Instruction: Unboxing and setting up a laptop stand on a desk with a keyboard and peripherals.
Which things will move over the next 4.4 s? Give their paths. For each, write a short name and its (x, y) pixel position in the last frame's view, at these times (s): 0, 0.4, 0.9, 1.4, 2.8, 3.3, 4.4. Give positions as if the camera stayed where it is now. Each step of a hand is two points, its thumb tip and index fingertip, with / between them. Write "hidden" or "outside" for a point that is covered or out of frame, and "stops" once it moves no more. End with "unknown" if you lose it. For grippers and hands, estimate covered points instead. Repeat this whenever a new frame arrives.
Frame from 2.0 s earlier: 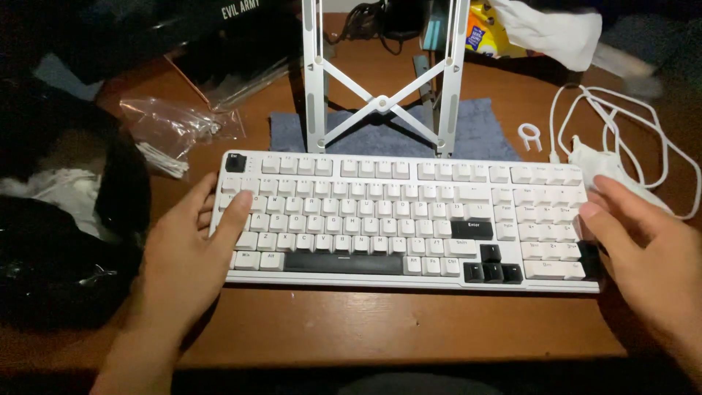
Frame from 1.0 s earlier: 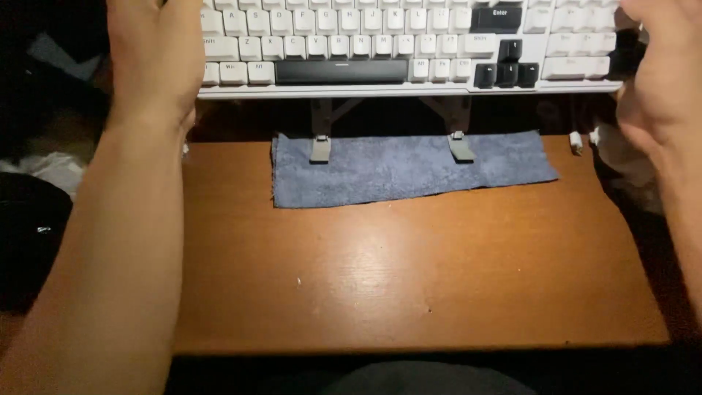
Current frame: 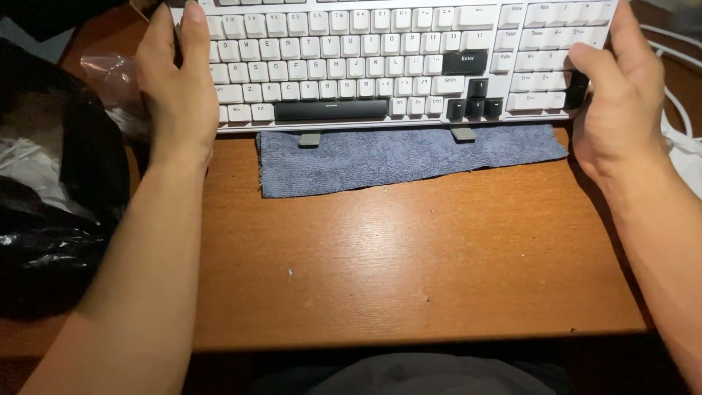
white mechanical keyboard: (400, 57) (391, 63) (397, 66) (400, 51) (415, 41) stops
blue microfiber cloth: (404, 157) (404, 157) (404, 157) (404, 157) (401, 152) (385, 160) (402, 182)
left hand: (191, 9)/(209, 19) outside/(195, 30) outside outside/(206, 3) (294, 180)/(293, 167) (257, 179)/(252, 167) (228, 15)/outside
right hand: (577, 48)/outside (596, 14)/(580, 1) outside outside (530, 148)/(527, 130) (514, 170)/(516, 158) (691, 54)/(663, 77)

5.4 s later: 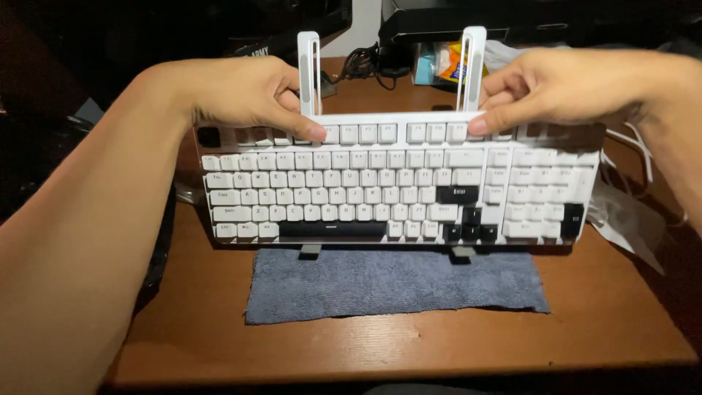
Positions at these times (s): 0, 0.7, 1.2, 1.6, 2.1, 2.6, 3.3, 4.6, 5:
white mechanical keyboard: (397, 180) (405, 162) (398, 174) stops
silver folding laptop stand: (391, 121) (397, 108) (394, 116) stops
white USB cable: (627, 154) (627, 154) (627, 154) (627, 154) (627, 154) (627, 154) (627, 154) (627, 154) (699, 149)
crumpled white wipe: (625, 219) (625, 219) (625, 219) (625, 219) (625, 219) (625, 219) (612, 205) (666, 315) (666, 315)
left hand: (326, 142)/(306, 135) (337, 124)/(324, 107) (331, 156)/(333, 150) (377, 352)/(380, 281) (297, 365)/(296, 286) (262, 325)/(230, 262) (196, 318)/(213, 311) (361, 295)/(362, 273) (374, 294)/(374, 271)
right hand: (482, 131)/(500, 128) (482, 115)/(485, 122) (543, 169)/(528, 161) (395, 352)/(388, 270) (529, 355)/(531, 273) (556, 332)/(558, 275) (636, 213)/(631, 202) (569, 138)/(670, 100) (557, 140)/(633, 111)

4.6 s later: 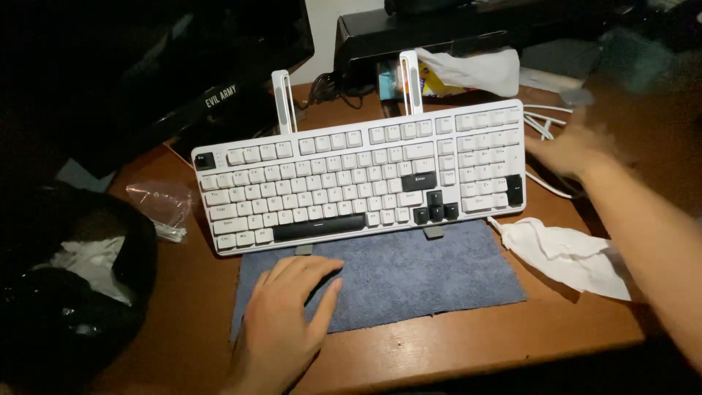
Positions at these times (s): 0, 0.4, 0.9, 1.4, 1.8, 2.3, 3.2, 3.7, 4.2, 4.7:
white USB cable: (548, 137) (548, 128) (547, 145) (573, 154) (663, 60) hidden (247, 292) (326, 304) (356, 306) (370, 308)
left hand: (337, 285)/(336, 266) (348, 282)/(347, 263) (345, 279)/(345, 262) (338, 278)/(339, 258) (339, 266)/(344, 255) (351, 95)/(308, 21) (252, 224)/(217, 196) (316, 308)/(288, 248) (364, 351)/(360, 283) (378, 370)/(363, 267)
right hand: (509, 140)/(585, 102) (499, 142)/(558, 114) (510, 143)/(556, 117) (546, 148)/(577, 142) (606, 51)/(614, 40) outside (391, 286)/(360, 263) (419, 283)/(371, 258) (387, 311)/(360, 264) (413, 340)/(390, 283)

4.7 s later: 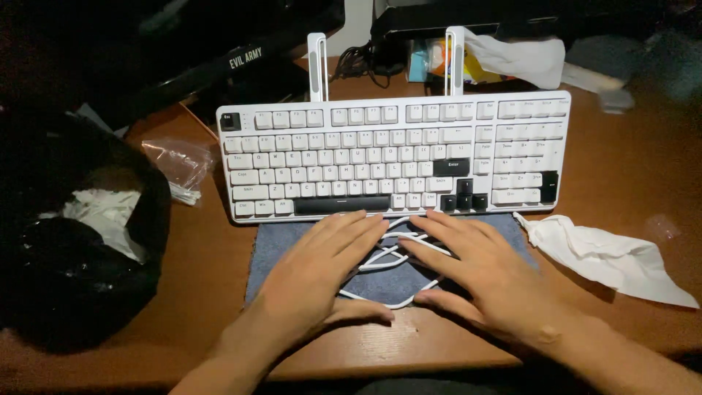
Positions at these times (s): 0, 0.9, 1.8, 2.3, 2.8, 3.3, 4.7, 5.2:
white USB cable: (389, 258) (395, 246) (413, 273) (393, 271) (361, 279) (395, 218) stops
black plastic trash bag: (83, 236) (83, 236) (83, 236) (83, 236) (83, 236) (23, 195) hidden (106, 132)
left hand: (387, 322)/(383, 224) (376, 265)/(384, 242) (355, 299)/(349, 255) (350, 362)/(346, 305) (137, 277)/outside (94, 239)/outside unknown
right hand: (422, 299)/(406, 243) (429, 265)/(408, 235) (509, 305)/(493, 256) (462, 326)/(453, 299) (405, 322)/(383, 276) (70, 247)/(75, 89) (74, 159)/(48, 135) (195, 320)/(180, 306)

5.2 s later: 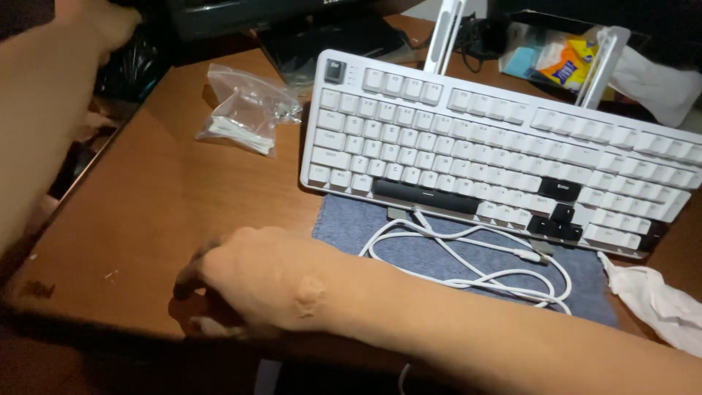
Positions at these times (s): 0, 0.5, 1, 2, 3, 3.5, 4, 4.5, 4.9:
white USB cable: (472, 263) (472, 263) (472, 263) (494, 274) (492, 267) (519, 245) (530, 178) (537, 188) (482, 257)
black plastic trash bag: (126, 66) (101, 38) (123, 54) stops
left hand: (132, 28)/(100, 16) (111, 53)/outside (281, 229)/(284, 197) (443, 251)/(449, 235) (464, 283)/(478, 238) (471, 256)/(449, 233) (489, 199)/(505, 185) (463, 182)/(462, 181) (437, 259)/(465, 233)
right hand: (205, 325)/(189, 300) (252, 327)/(225, 303) (511, 385)/(484, 318) (520, 314)/(512, 289) (487, 290)/(482, 233) (498, 265)/(522, 250) (574, 185)/(542, 156) (533, 262)/(523, 156) (485, 274)/(470, 242)

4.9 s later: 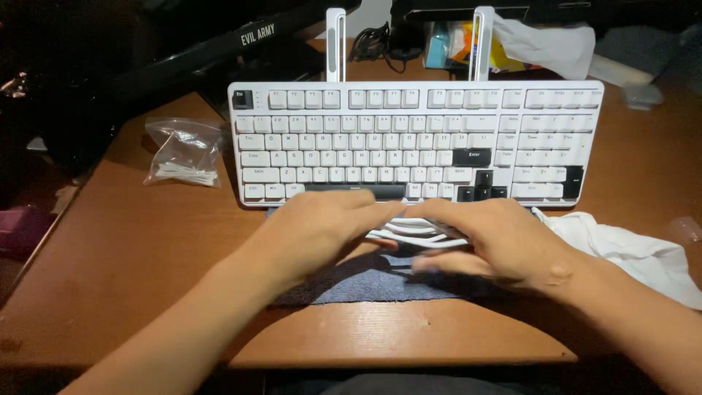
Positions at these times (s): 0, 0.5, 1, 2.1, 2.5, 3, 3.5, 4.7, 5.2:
white USB cable: (408, 232) (408, 219) (426, 217) (411, 218) (421, 221) (412, 231) stops
crumpled white wipe: (631, 255) (631, 255) (631, 255) (631, 255) (631, 255) (631, 255) (641, 242) outside hidden
left hand: (380, 242)/(402, 214) (392, 247)/(398, 203) (400, 235)/(397, 221) (396, 235)/(397, 222) (392, 271)/(393, 245) (308, 214)/(312, 220) (267, 203)/(288, 229) (701, 207)/outside outside
right hand: (429, 250)/(413, 222) (431, 237)/(403, 207) (457, 252)/(450, 214) (436, 245)/(427, 225) (465, 258)/(459, 237) (661, 199)/(622, 203) (616, 235)/(626, 228) outside outside

